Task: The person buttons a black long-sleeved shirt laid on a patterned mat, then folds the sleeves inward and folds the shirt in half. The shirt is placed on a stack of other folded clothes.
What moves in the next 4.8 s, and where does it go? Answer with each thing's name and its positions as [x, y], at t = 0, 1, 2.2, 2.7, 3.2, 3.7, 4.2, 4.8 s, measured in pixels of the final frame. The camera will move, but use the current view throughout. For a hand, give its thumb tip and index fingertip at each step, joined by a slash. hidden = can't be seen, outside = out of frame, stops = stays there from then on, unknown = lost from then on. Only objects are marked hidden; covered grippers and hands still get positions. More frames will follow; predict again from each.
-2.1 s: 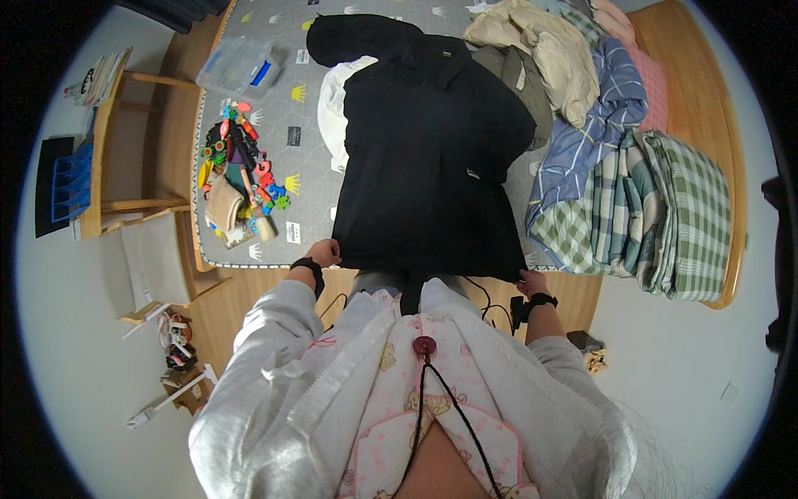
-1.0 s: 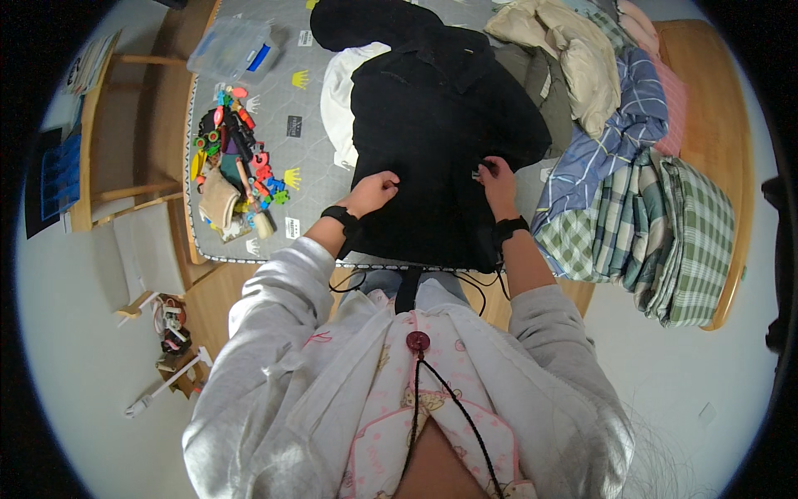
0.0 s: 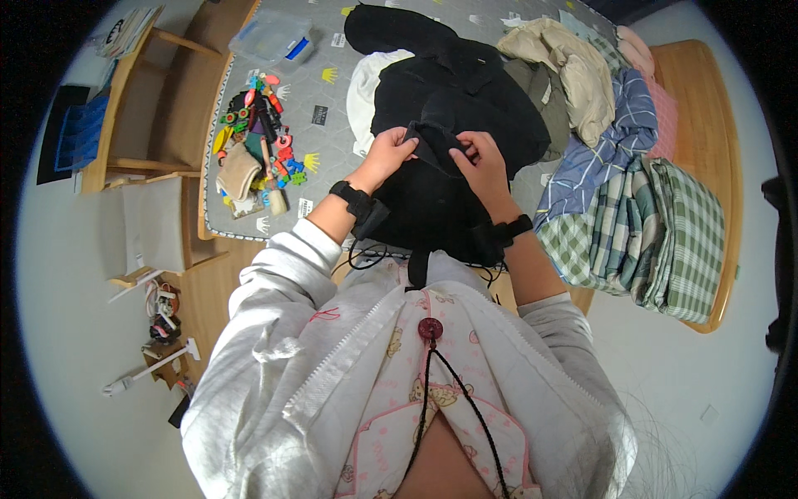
left hand: [418, 139]/[419, 144] [395, 123]/[398, 118] [428, 145]/[437, 133] [434, 156]/[431, 145] [431, 154]/[425, 145] [433, 155]/[430, 145] [433, 154]/[430, 143] [437, 149]/[426, 141]
right hand: [455, 155]/[460, 139] [468, 128]/[455, 127] [453, 138]/[444, 131] [441, 147]/[434, 138] [444, 142]/[436, 134] [444, 137]/[440, 127] [443, 148]/[439, 140] [444, 143]/[437, 136]

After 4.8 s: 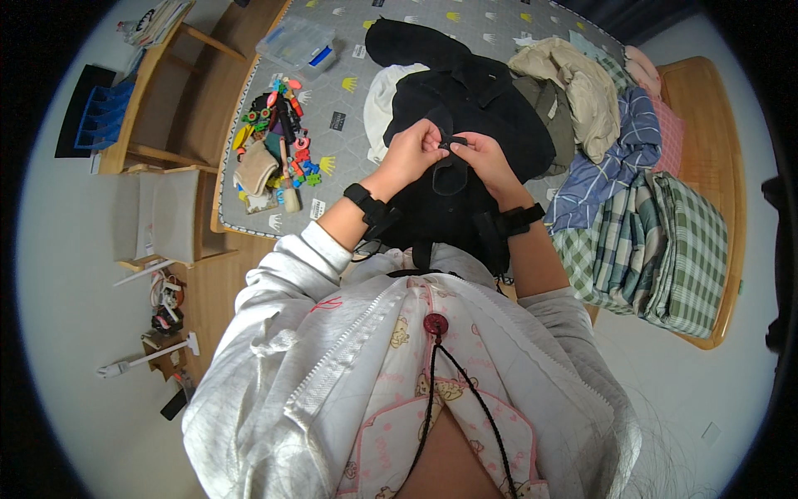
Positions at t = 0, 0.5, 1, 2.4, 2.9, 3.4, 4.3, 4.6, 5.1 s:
left hand: [446, 151]/[436, 144] [440, 151]/[437, 143] [435, 150]/[433, 144] [434, 144]/[431, 142] [434, 141]/[433, 138] [434, 149]/[431, 146] [434, 140]/[426, 145] stops
right hand: [452, 146]/[447, 141] [454, 148]/[448, 141] [457, 140]/[449, 141] [441, 146]/[446, 144] [443, 142]/[449, 141] [443, 149]/[448, 147] [439, 138]/[445, 135] stops

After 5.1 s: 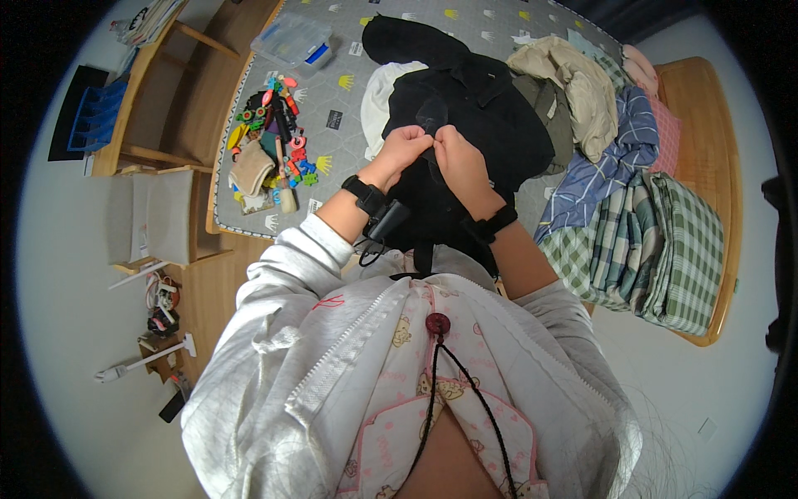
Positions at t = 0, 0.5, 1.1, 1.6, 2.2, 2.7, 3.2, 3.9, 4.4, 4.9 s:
black long-sleeved shirt: [449, 151] [448, 149] [438, 155] [437, 163] [430, 149] [446, 139] [460, 149] [488, 172] stops
left hand: [432, 140]/[426, 147] [431, 144]/[424, 144] [301, 155]/[299, 152] [295, 206]/[293, 207] [317, 190]/[304, 184] [429, 132]/[426, 119] [471, 147]/[460, 135] [506, 159]/[503, 162] [506, 164]/[498, 171] [505, 163]/[497, 172]
right hand: [437, 141]/[444, 140] [439, 138]/[438, 142] [456, 136]/[455, 137] [441, 116]/[443, 110] [440, 108]/[442, 106] [467, 116]/[468, 116] [490, 138]/[499, 134] [523, 152]/[519, 147] [522, 169]/[519, 163] [513, 158]/[514, 151]

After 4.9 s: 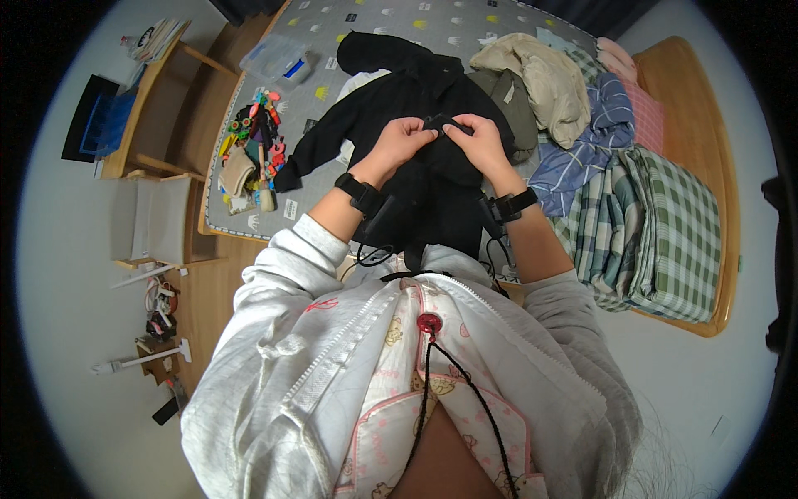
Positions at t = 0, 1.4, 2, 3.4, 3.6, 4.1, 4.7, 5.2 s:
left hand: [435, 133]/[427, 142] [431, 138]/[423, 137] [426, 137]/[421, 134] [430, 135]/[435, 123] stops

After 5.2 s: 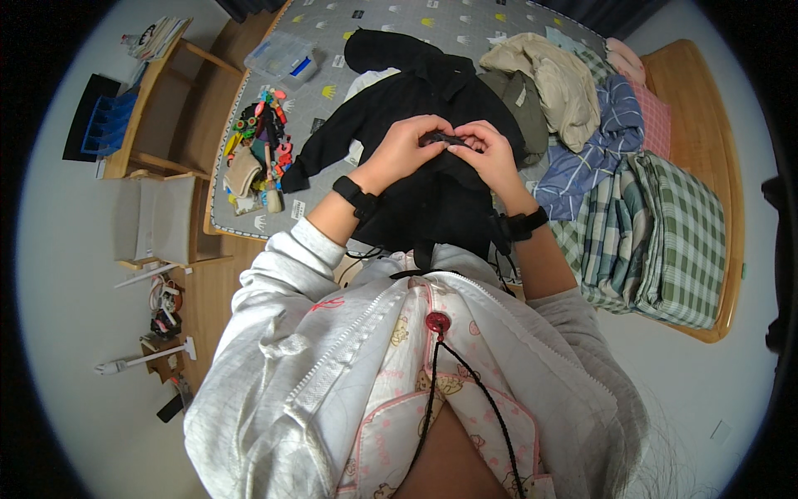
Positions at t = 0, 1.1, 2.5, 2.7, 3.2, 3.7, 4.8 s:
left hand: [443, 145]/[448, 132] [447, 142]/[452, 129] [439, 137]/[445, 125] [437, 138]/[442, 124] [441, 127]/[449, 123] [456, 150]/[452, 141] [411, 169]/[413, 170]
right hand: [453, 149]/[456, 135] [457, 138]/[462, 128] [451, 138]/[454, 128] [448, 137]/[451, 130] [458, 132]/[462, 127] [470, 132]/[465, 123] [607, 240]/[611, 234]

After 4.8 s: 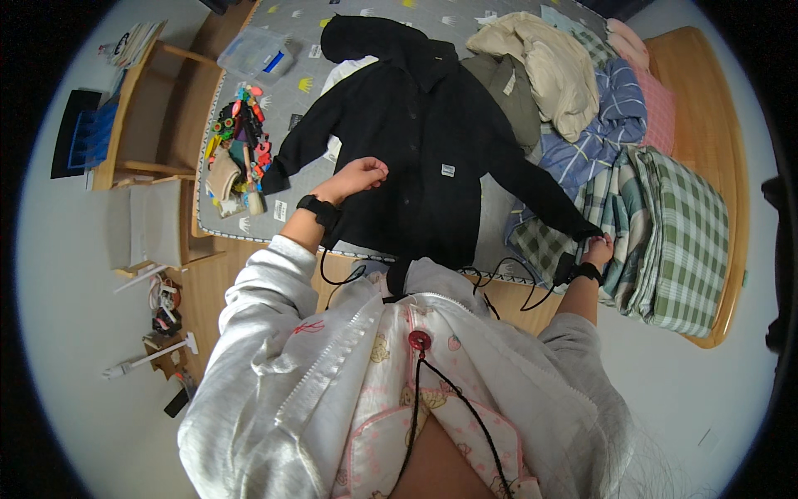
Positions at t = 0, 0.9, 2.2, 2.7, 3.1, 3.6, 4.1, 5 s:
black long-sleeved shirt: [414, 147] [417, 128] [418, 134] [418, 136] [420, 136] [419, 132] [416, 127] [415, 125]
left hand: [386, 171]/[389, 171] [411, 108]/[412, 91] [401, 101]/[394, 89] [397, 103]/[390, 95] [400, 102]/[396, 95] [398, 101]/[394, 94] [422, 104]/[426, 100] [415, 100]/[421, 102]
right hand: [603, 238]/[607, 231] [434, 106]/[434, 86] [451, 115]/[449, 109] [457, 117]/[448, 105] [453, 114]/[452, 108] [449, 106]/[444, 97] [437, 89]/[437, 84] [418, 107]/[426, 105]

